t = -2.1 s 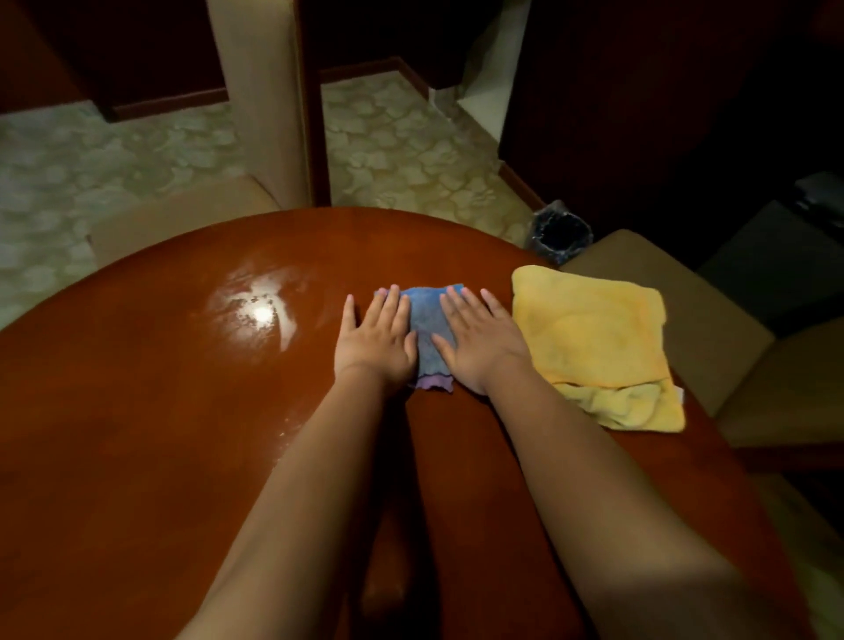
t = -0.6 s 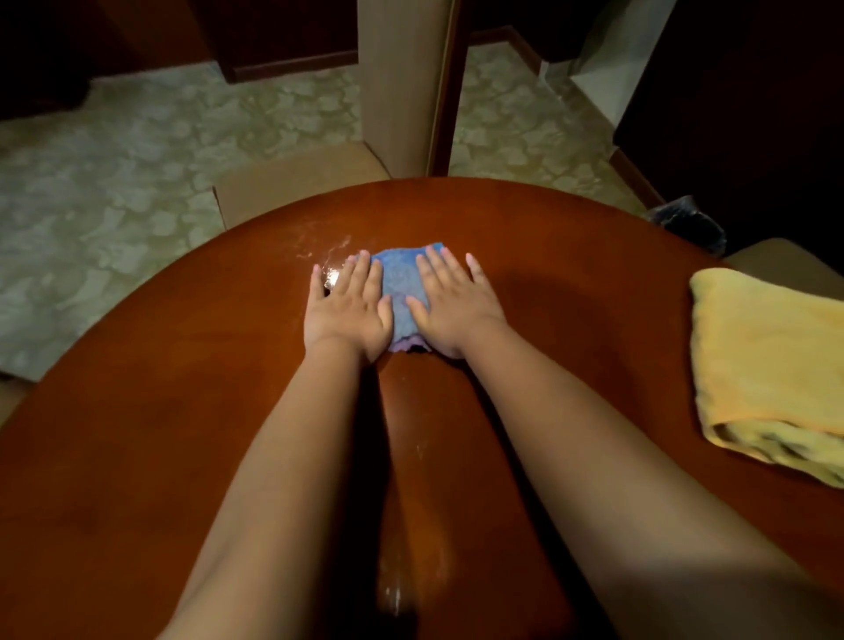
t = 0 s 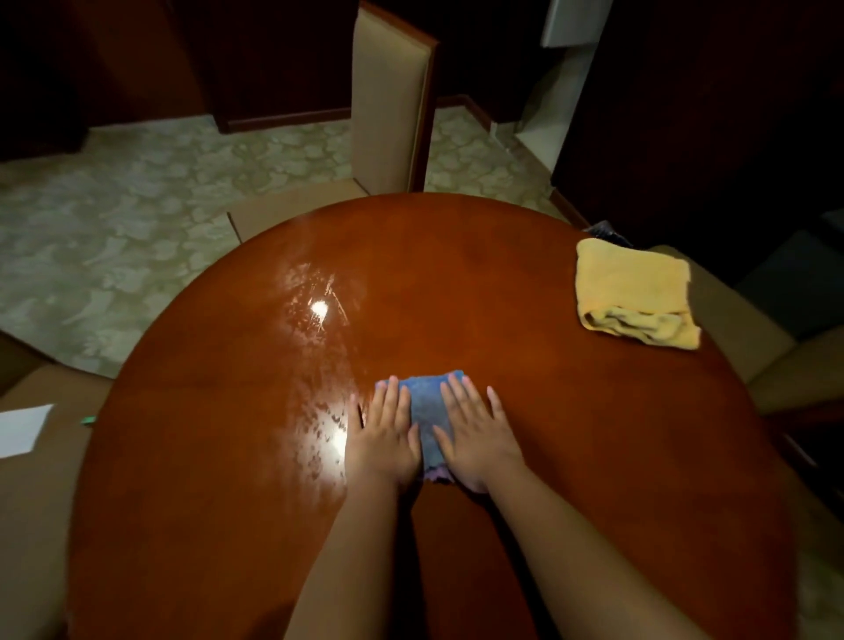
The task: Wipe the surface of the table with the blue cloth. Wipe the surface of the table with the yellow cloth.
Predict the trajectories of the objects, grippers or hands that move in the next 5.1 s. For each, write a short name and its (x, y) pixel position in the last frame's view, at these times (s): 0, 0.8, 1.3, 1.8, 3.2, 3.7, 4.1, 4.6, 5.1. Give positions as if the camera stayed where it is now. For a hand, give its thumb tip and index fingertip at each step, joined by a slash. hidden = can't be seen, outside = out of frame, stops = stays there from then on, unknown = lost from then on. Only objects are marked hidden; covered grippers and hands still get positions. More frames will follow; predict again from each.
blue cloth: (427, 422) (512, 492) (669, 414) (688, 393) stops
yellow cloth: (634, 293) (634, 293) (634, 293) (634, 293) (652, 294) (654, 296) (596, 402) (481, 544) outside
left hand: (419, 417)/(403, 377) (503, 490)/(482, 442) (657, 408)/(636, 367) (686, 389)/(663, 352) (670, 270)/(647, 256) (677, 300)/(672, 269) (638, 470)/(620, 353) (447, 493)/(415, 456) (338, 606)/(339, 579)
right hand: (436, 416)/(451, 382) (522, 488)/(522, 481) (709, 418)/(671, 371) (704, 396)/(699, 358) (678, 279)/(671, 277) (700, 247)/(616, 295) (639, 340)/(545, 369) (511, 482)/(558, 449) (446, 596)/(470, 567)

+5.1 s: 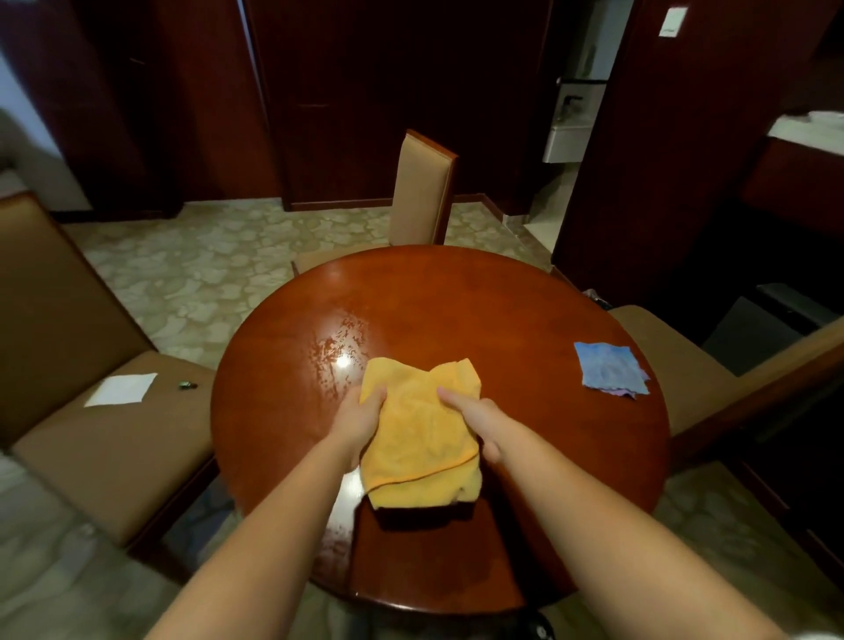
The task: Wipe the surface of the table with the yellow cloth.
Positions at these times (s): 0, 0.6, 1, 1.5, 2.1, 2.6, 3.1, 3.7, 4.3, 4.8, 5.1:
yellow cloth: (421, 433) (408, 479) (389, 502) (391, 501) (387, 438) (383, 373) (384, 377) (407, 447) (404, 446) (348, 411) (326, 387)
left hand: (383, 381)/(381, 387) (363, 438)/(341, 443) (343, 462)/(326, 454) (378, 478)/(370, 469) (380, 424)/(367, 408) (378, 358)/(368, 341) (375, 365)/(372, 349) (395, 438)/(375, 417) (391, 429)/(362, 410) (328, 398)/(304, 384) (308, 376)/(291, 357)
right hand: (433, 390)/(449, 404) (439, 416)/(448, 422) (422, 447)/(440, 430) (397, 473)/(404, 455) (388, 425)/(390, 403) (382, 356)/(383, 338) (386, 362)/(389, 343) (414, 432)/(394, 411) (401, 434)/(389, 411) (346, 400)/(335, 385) (325, 370)/(315, 354)

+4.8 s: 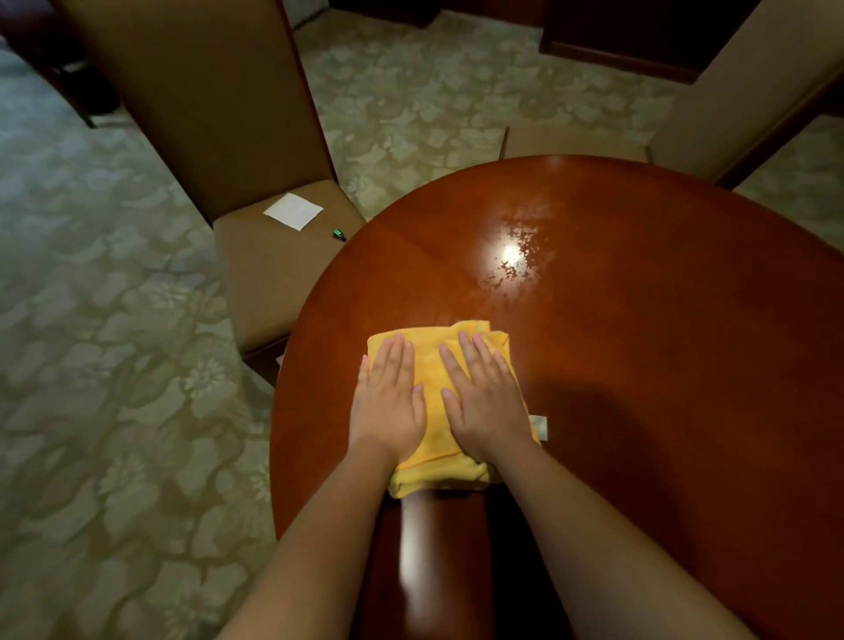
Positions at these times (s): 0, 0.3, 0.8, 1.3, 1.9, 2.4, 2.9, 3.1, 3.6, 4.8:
yellow cloth: (437, 406) (433, 353) (434, 378) (439, 553) (415, 543) (374, 422) (365, 449) (371, 522) outside (336, 457)
left hand: (420, 379)/(406, 335) (419, 324)/(414, 286) (414, 345)/(408, 333) (405, 535)/(397, 530) (391, 525)/(365, 480) (349, 391)/(336, 378) (330, 396)/(329, 409) (328, 470)/(327, 482) (337, 599)/(335, 614) (288, 409)/(289, 424)
right hand: (444, 388)/(446, 352) (440, 332)/(445, 296) (443, 352)/(446, 319) (445, 526)/(450, 483) (412, 513)/(412, 463) (369, 386)/(376, 349) (363, 412)/(376, 378) (368, 483)/(377, 448) (376, 598)/(386, 558) (342, 393)/(346, 396)

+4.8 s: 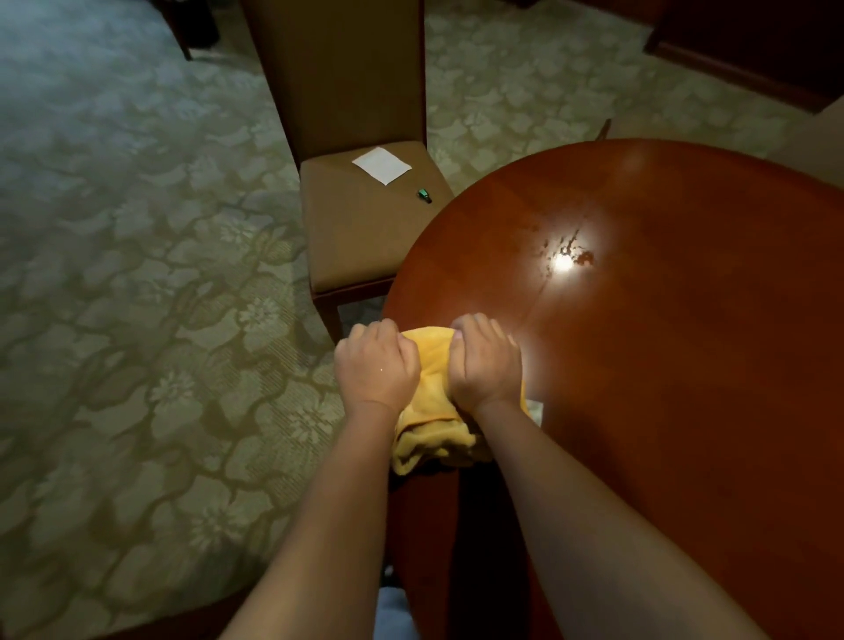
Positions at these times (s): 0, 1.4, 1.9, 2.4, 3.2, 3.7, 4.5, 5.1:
yellow cloth: (437, 395) (423, 342) (486, 536) outside (585, 432) outside (698, 499) (707, 379)
left hand: (399, 337)/(393, 354) (388, 289)/(380, 308) (447, 470)/(432, 483) (554, 551)/(531, 560) (577, 364)/(546, 371) (623, 562)/(594, 566) (679, 421)/(649, 432) (713, 310)/(672, 320)
right hand: (457, 333)/(454, 338) (451, 271)/(450, 291) (523, 448)/(513, 463) (628, 559)/(617, 565) (645, 374)/(632, 390) (714, 581)/(689, 587) (761, 428)/(741, 442) (778, 326)/(757, 345)

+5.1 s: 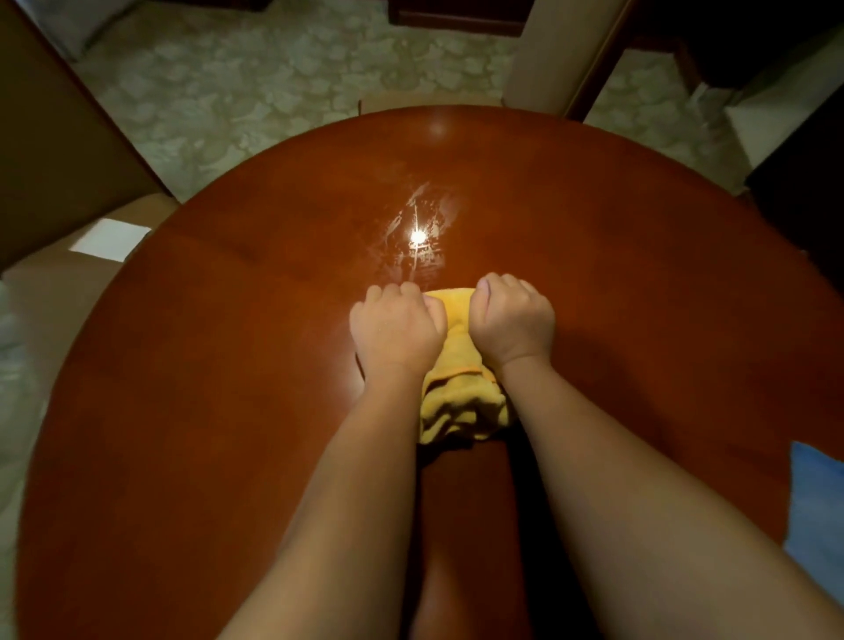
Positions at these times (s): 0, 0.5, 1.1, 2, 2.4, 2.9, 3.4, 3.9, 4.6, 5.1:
yellow cloth: (456, 363) (485, 562) outside outside outside outside outside (591, 602) outside outside
left hand: (421, 293)/(406, 314) (438, 482)/(419, 501) outside (246, 583)/(233, 595) outside outside (545, 596)/(514, 607) (543, 494)/(513, 513) outside outside
right hand: (490, 281)/(490, 303) (526, 466)/(524, 479) outside (333, 546)/(350, 558) outside outside (644, 591)/(632, 601) (640, 492)/(624, 502) outside outside

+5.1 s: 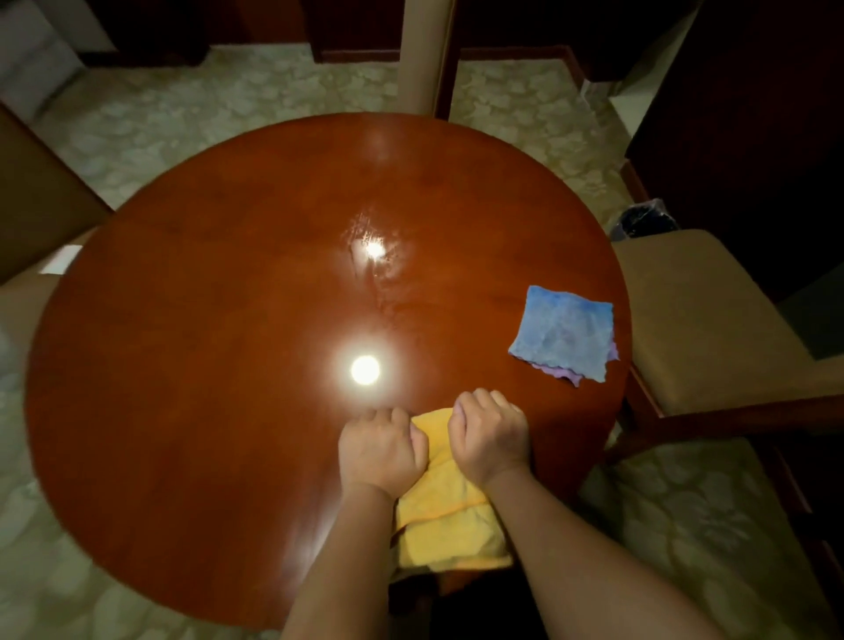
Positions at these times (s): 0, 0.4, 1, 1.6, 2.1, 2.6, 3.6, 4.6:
yellow cloth: (443, 491) (422, 356) (421, 355) (489, 551) (502, 477) (492, 446) (407, 389) (389, 209)
left hand: (409, 426)/(397, 441) (394, 304)/(383, 319) (397, 301)/(384, 315) (463, 474)/(445, 489) (488, 402)/(469, 409) (478, 378)/(460, 389) (377, 332)/(367, 350) (369, 160)/(360, 164)
right hand: (460, 402)/(466, 418) (443, 289)/(447, 306) (446, 294)/(450, 312) (523, 472)/(524, 488) (541, 400)/(540, 418) (533, 378)/(533, 394) (427, 314)/(432, 331) (402, 156)/(409, 171)

